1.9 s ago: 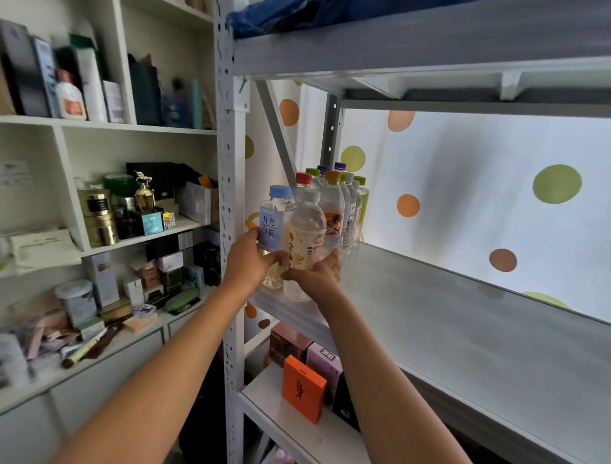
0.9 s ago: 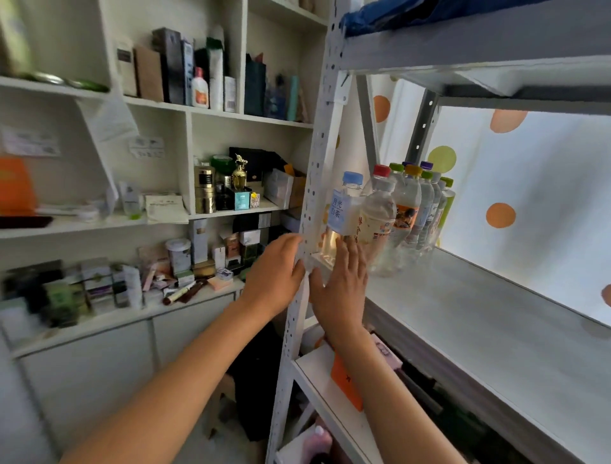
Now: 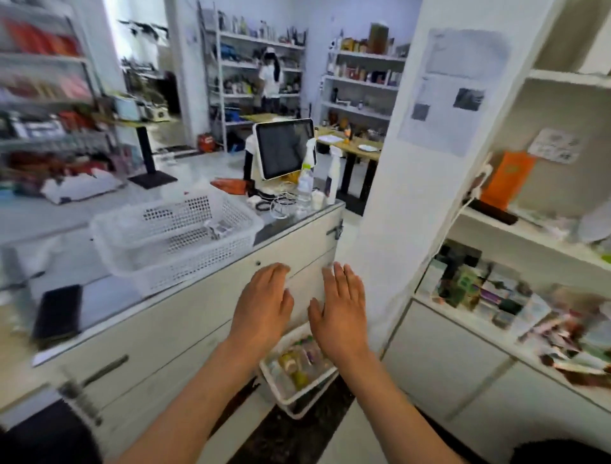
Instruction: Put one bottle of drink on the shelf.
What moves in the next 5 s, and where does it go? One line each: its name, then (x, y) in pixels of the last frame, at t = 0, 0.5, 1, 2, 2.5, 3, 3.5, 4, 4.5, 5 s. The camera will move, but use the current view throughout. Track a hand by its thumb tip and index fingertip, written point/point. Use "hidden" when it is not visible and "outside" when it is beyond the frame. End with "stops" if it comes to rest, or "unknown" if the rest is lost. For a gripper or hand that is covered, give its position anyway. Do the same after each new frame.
clear bottle with blue and yellow label: (218, 229) (218, 229) (218, 229) (200, 193) (259, 188) (395, 294) hidden hidden hidden hidden
left hand: (286, 292)/(286, 268) (203, 254)/(202, 239) (196, 234)/(189, 221) (187, 204)/(184, 194) (240, 209)/(242, 197) (359, 302)/(376, 279) outside unknown
right hand: (315, 299)/(326, 269) (233, 254)/(240, 238) (216, 224)/(221, 210) (197, 209)/(208, 205) (251, 205)/(270, 196) (366, 314)/(408, 313) unknown

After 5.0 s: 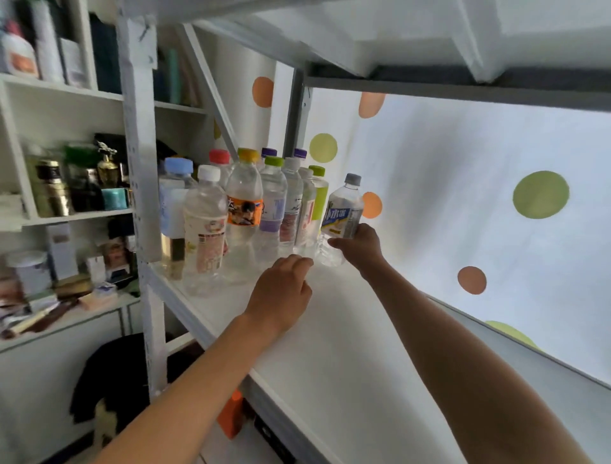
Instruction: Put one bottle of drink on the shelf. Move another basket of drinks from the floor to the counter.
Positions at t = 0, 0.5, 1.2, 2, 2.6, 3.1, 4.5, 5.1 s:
clear bottle with blue and yellow label: (340, 220) (329, 216) (324, 219) hidden hidden hidden hidden hidden
left hand: (305, 277)/(312, 254) (288, 278)/(292, 250) (262, 300)/(268, 267) unknown
right hand: (331, 244)/(339, 234) (322, 240)/(330, 228) (297, 271)/(301, 270) outside unknown

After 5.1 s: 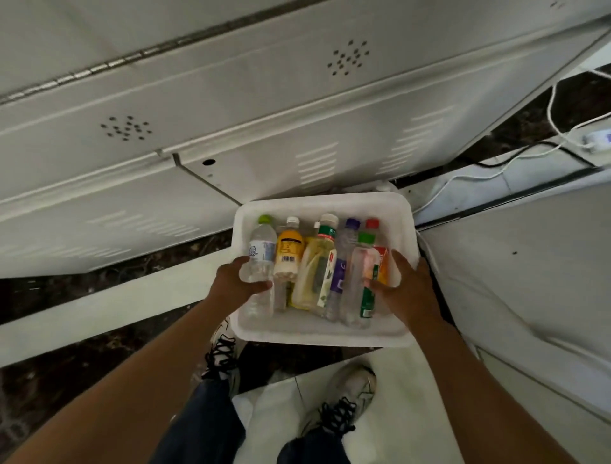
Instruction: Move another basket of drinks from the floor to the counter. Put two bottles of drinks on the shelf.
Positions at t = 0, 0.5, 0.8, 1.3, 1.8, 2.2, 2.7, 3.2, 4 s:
white plastic basket of drinks: (325, 271) (323, 272) (318, 302) outside hidden hidden hidden hidden hidden
left hand: (271, 285)/(248, 260) (263, 287)/(248, 256) (245, 318)/(240, 253) outside/(172, 338) unknown
right hand: (363, 281)/(394, 249) (364, 284)/(391, 250) (370, 322)/(422, 278) outside unknown

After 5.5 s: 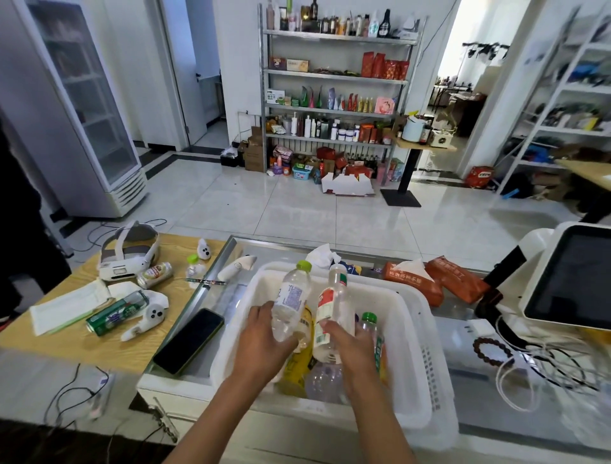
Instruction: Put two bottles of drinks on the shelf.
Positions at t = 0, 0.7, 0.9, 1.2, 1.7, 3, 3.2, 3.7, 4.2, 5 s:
lime-capped water bottle with white label: (290, 301) (354, 317) (386, 351) outside hidden hidden hidden hidden hidden hidden
white-capped tea bottle with green neck band: (331, 314) (432, 356) (474, 434) outside hidden hidden hidden hidden hidden hidden
left hand: (301, 337)/(277, 301) (361, 322)/(373, 319) (399, 366)/(402, 350) outside unknown
right hand: (319, 324)/(334, 318) (412, 357)/(424, 352) (451, 414)/(478, 422) outside unknown

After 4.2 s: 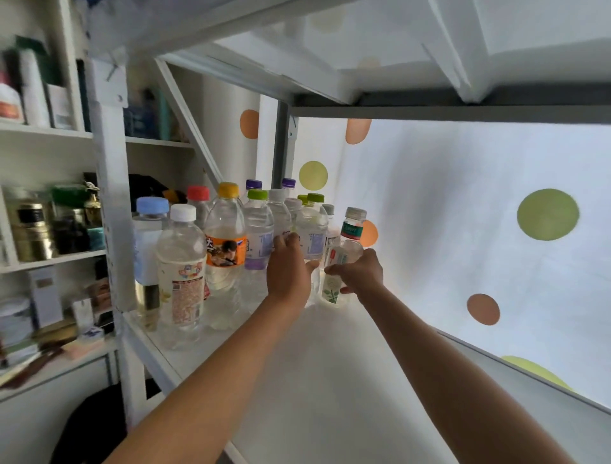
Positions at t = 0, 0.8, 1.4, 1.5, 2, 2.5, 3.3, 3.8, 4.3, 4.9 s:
lime-capped water bottle with white label: (310, 239) (298, 247) stops
left hand: (317, 258)/(295, 234) (298, 307)/(296, 290) outside outside unknown
right hand: (323, 273)/(344, 260) (317, 295)/(333, 284) outside outside unknown

